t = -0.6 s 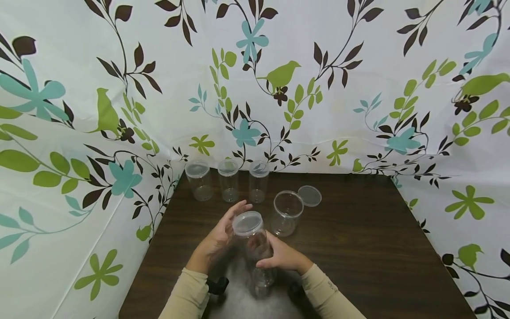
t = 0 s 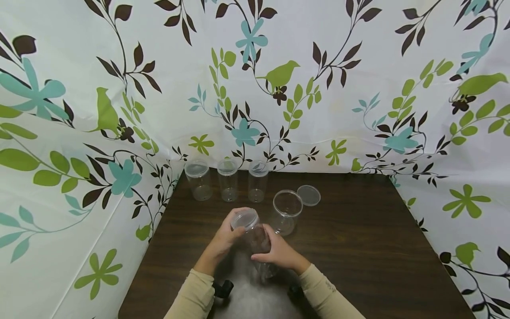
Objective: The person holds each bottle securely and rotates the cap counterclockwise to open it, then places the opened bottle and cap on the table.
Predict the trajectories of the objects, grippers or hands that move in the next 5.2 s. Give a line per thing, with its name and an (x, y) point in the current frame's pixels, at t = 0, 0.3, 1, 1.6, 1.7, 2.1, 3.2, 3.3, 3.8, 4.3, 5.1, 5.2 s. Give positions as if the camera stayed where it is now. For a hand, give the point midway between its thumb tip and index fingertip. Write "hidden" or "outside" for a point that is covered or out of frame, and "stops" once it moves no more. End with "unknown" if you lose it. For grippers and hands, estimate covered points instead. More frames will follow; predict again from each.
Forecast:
tall clear plastic bottle: (257, 246) (254, 234) (254, 238) (258, 263) (258, 261) (254, 239) (255, 248) (255, 253) (256, 259) (252, 236) (256, 241) (255, 250)
translucent round screw cap: (245, 220) (243, 212) (246, 212) (245, 226) (245, 225) (243, 214) (246, 215) (246, 219) (244, 224) (243, 212) (251, 208) (248, 214)
left hand: (246, 220) (244, 213) (242, 213) (242, 224) (245, 225) (245, 215) (236, 215) (238, 217) (244, 225) (243, 215) (235, 209) (237, 212)
right hand: (249, 245) (254, 234) (250, 236) (251, 258) (249, 257) (248, 239) (247, 242) (247, 248) (247, 256) (251, 236) (248, 238) (246, 246)

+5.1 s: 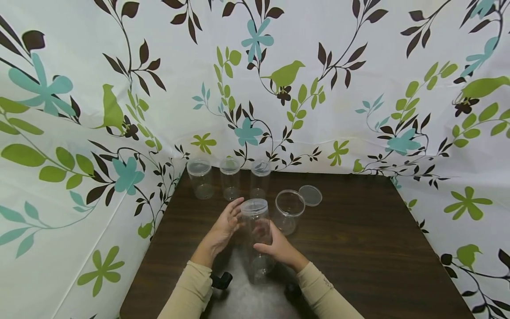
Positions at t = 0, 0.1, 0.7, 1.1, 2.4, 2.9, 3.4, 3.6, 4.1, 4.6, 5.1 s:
tall clear plastic bottle: (259, 240) (258, 249) (259, 253) (255, 232) (258, 258) (258, 232) (260, 230) (261, 233) (257, 252) (257, 242) (256, 237)
translucent round screw cap: (254, 207) (251, 214) (247, 220) (243, 212) (246, 223) (248, 210) (249, 210) (254, 208) (245, 223) (248, 214) (248, 212)
left hand: (239, 208) (240, 211) (248, 221) (245, 215) (245, 222) (248, 213) (251, 214) (244, 211) (240, 217) (247, 215) (248, 214)
right hand: (251, 237) (249, 245) (248, 251) (253, 235) (249, 254) (255, 234) (258, 231) (257, 232) (248, 249) (251, 239) (252, 236)

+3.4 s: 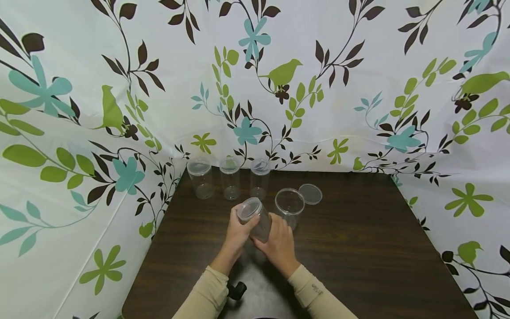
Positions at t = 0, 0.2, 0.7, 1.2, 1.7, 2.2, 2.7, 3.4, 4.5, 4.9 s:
tall clear plastic bottle: (260, 229) (260, 231) (256, 250) (256, 240) (256, 235) (257, 249) (257, 240) (258, 232) (277, 225) (293, 222)
translucent round screw cap: (249, 208) (253, 207) (244, 221) (248, 212) (247, 210) (248, 218) (246, 214) (244, 211) (241, 214) (244, 216)
left hand: (250, 212) (243, 210) (239, 215) (246, 214) (247, 212) (239, 214) (248, 214) (245, 212) (236, 214) (239, 215)
right hand: (258, 230) (257, 231) (247, 247) (250, 238) (251, 235) (250, 245) (251, 240) (256, 236) (273, 223) (292, 219)

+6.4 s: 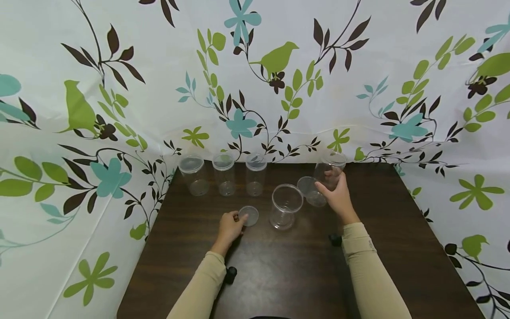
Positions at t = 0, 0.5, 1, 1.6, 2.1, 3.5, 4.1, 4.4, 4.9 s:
tall clear plastic bottle: (325, 181) (301, 173) (290, 175) stops
tall clear plastic bottle: (255, 177) (255, 177) (255, 177) (255, 177) (256, 176) (242, 196) (246, 208) (245, 215) (248, 220)
translucent round screw cap: (256, 162) (256, 162) (256, 162) (256, 162) (256, 162) (239, 177) (246, 187) (250, 198) (259, 202)
left hand: (240, 216) (241, 219) (240, 203) (250, 178) (253, 174) (241, 196) (241, 207) (242, 217) (247, 222)
right hand: (324, 177) (297, 170) (288, 175) (288, 178) (289, 179) (321, 166) (258, 195) (250, 200) (253, 200)

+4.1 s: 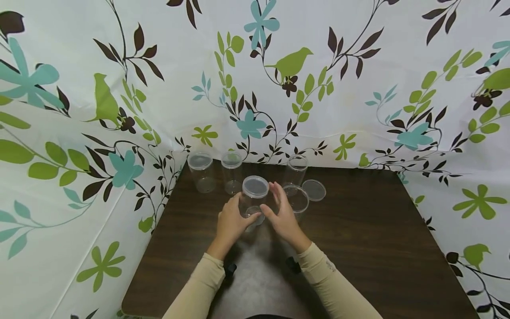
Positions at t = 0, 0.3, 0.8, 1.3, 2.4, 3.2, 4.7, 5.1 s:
tall clear plastic bottle: (253, 206) (252, 214) (255, 219) (254, 221) (249, 227) (253, 235) (252, 231) (252, 241)
translucent round screw cap: (255, 186) (260, 196) (268, 200) (269, 201) (260, 200) (265, 206) (265, 202) (263, 208)
left hand: (249, 205) (250, 215) (255, 220) (255, 222) (253, 224) (258, 233) (257, 228) (259, 237)
right hand: (267, 194) (259, 198) (262, 198) (262, 201) (261, 205) (257, 205) (258, 203) (259, 207)

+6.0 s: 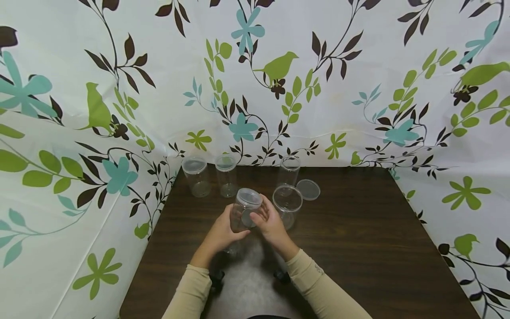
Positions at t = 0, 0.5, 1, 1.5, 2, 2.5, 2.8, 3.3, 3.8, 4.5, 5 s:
tall clear plastic bottle: (240, 222) (243, 235) (243, 239) (236, 226) (241, 228) (241, 242) (240, 239) (235, 224) (239, 226) (240, 237) (239, 235)
translucent round screw cap: (249, 198) (255, 207) (253, 208) (246, 198) (253, 203) (251, 209) (251, 208) (242, 197) (250, 201) (251, 207) (248, 204)
left hand: (242, 222) (249, 232) (248, 236) (240, 225) (245, 226) (247, 236) (246, 234) (239, 222) (242, 223) (245, 234) (243, 232)

